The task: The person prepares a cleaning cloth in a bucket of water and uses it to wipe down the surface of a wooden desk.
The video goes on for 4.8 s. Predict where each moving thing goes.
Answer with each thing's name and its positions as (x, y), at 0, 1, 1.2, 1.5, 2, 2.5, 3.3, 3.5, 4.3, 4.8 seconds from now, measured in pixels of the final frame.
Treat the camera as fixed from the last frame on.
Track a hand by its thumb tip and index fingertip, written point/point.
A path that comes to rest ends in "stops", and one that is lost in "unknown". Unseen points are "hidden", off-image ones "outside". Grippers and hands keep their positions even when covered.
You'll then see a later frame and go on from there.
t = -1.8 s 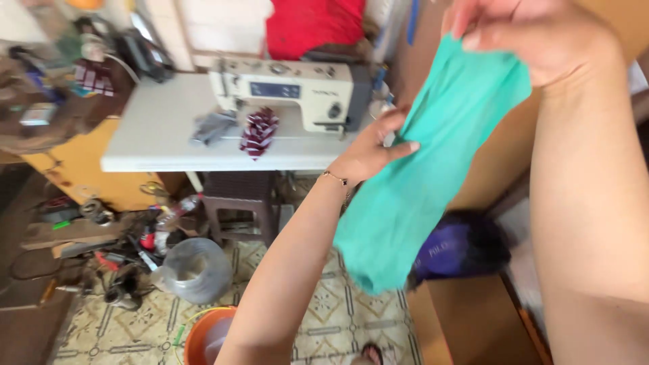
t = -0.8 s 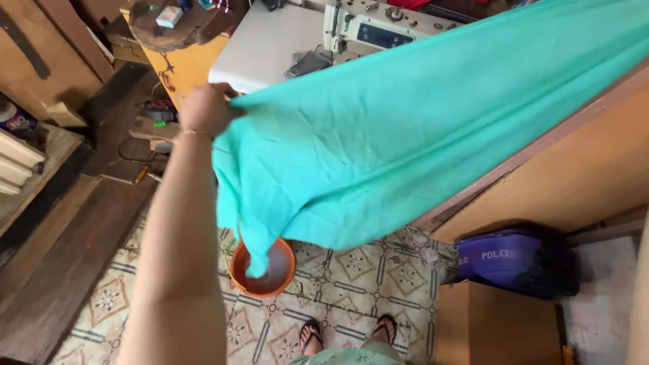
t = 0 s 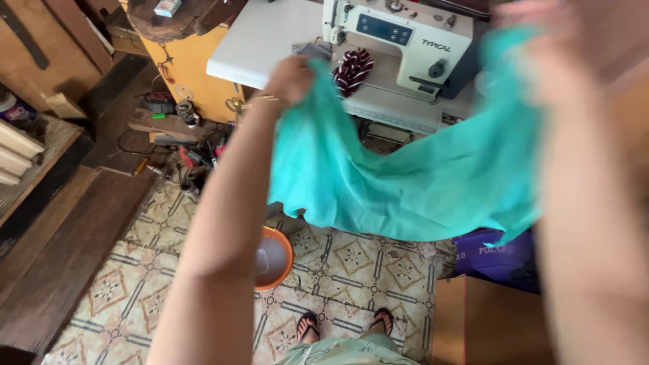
teal cloth: (406, 182) (349, 156) (345, 175) (375, 183) (372, 150) (362, 126) (381, 126) (358, 132) (342, 109) (352, 171)
left hand: (308, 73)/(310, 68) (286, 111)/(278, 100) (270, 98)/(268, 100) (346, 83)/(362, 74) (388, 70)/(412, 55) (269, 64)/(274, 40) (226, 36)/(226, 27) (193, 39)/(201, 36) (151, 32)/(163, 17) (347, 78)/(346, 13)
right hand: (418, 109)/(401, 92) (447, 114)/(440, 104) (433, 172)/(417, 165) (442, 127)/(424, 114) (433, 111)/(429, 94) (492, 43)/(495, 28) (543, 85)/(572, 72) (546, 90)/(545, 80) (526, 49)/(518, 44) (376, 75)/(359, 63)

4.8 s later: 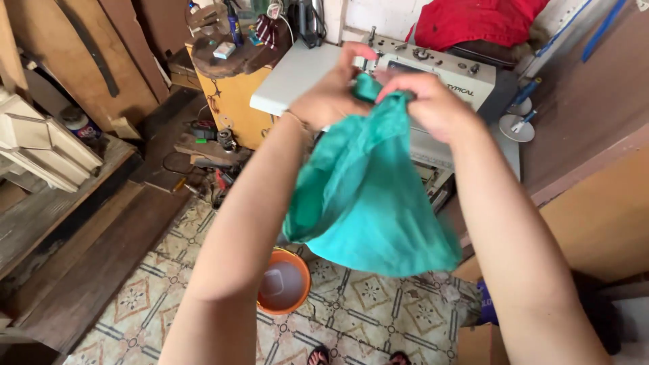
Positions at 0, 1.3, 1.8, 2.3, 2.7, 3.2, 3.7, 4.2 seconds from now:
teal cloth: (370, 193) (365, 148) (357, 178) (324, 143) (325, 137) (300, 182) (281, 158) (248, 152)
left hand: (370, 111)/(372, 59) (312, 117)/(306, 107) (326, 156)/(351, 166) (293, 102)/(322, 102) (289, 129)/(289, 129) (262, 156)/(265, 155) (250, 161)/(247, 167) (181, 176)/(173, 182)
right hand: (396, 110)/(381, 99) (428, 98)/(411, 93) (392, 71)/(397, 52) (389, 81)/(355, 111) (341, 96)/(339, 94) (312, 124)/(320, 119) (274, 122)/(280, 118) (255, 97)/(254, 86)

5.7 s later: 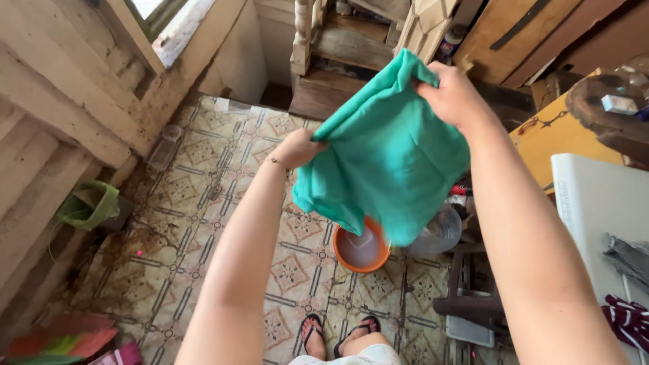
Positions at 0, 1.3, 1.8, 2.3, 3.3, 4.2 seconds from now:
teal cloth: (390, 152) (363, 250) (352, 256) (356, 247) (352, 259) (352, 255)
left hand: (326, 149)/(321, 146) (360, 251)/(361, 239) (350, 253)/(349, 252) (355, 249)/(354, 247) (352, 252)/(346, 246) (347, 249)/(349, 252)
right hand: (409, 89)/(406, 84) (370, 236)/(364, 230) (365, 240)/(362, 238) (363, 249)/(363, 240) (353, 263)/(354, 265) (353, 248)/(356, 252)

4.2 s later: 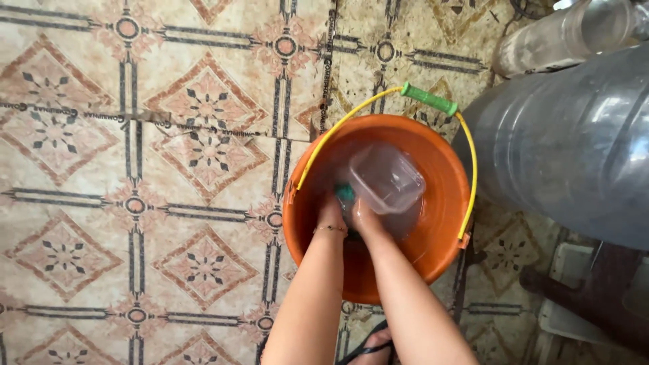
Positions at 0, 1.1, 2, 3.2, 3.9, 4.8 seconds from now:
teal cloth: (345, 195) hidden (403, 296) (333, 226) (392, 277) (450, 324)
left hand: (332, 183)/(339, 183) (344, 199)/(344, 196) (376, 253)/(369, 264) (328, 249)/(330, 232) (381, 265)/(364, 267) (456, 329)/(422, 308)
right hand: (346, 185)/(353, 187) (358, 185)/(361, 183) (419, 273)/(402, 266) (340, 222)/(337, 216) (418, 265)/(401, 252) (459, 291)/(429, 278)

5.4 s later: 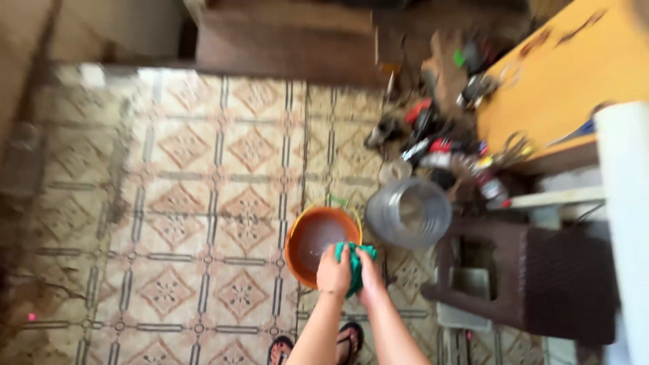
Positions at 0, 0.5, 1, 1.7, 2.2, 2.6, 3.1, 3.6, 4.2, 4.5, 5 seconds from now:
teal cloth: (354, 264) (346, 163) outside (470, 214) (491, 317) (514, 195) outside outside outside outside outside
left hand: (346, 248)/(339, 246) (291, 119)/(341, 128) outside (475, 236)/(537, 189) outside/(548, 321) (582, 147)/(513, 46) outside outside outside outside outside
right hand: (362, 248)/(353, 247) (397, 132)/(368, 126) outside (561, 227)/(506, 188) (515, 301)/(496, 297) (630, 209)/(571, 159) outside outside outside outside outside

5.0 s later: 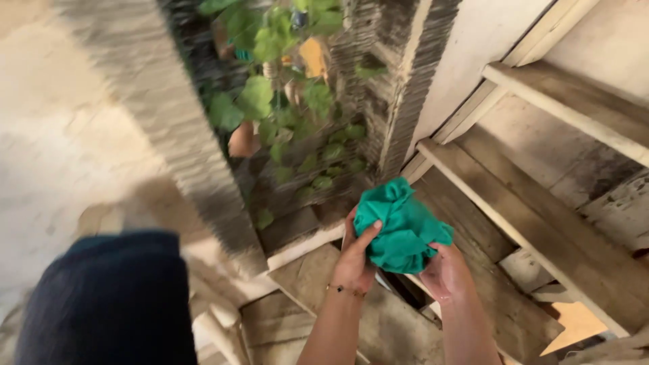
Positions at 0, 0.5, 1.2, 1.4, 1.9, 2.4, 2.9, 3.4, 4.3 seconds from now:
teal cloth: (399, 228) (490, 123) (622, 48) outside outside outside outside hidden hidden
left hand: (378, 224)/(364, 202) (451, 87)/(465, 89) (589, 17)/(604, 31) outside outside outside outside unknown
right hand: (433, 238)/(423, 229) (531, 143)/(509, 140) outside outside outside outside outside unknown

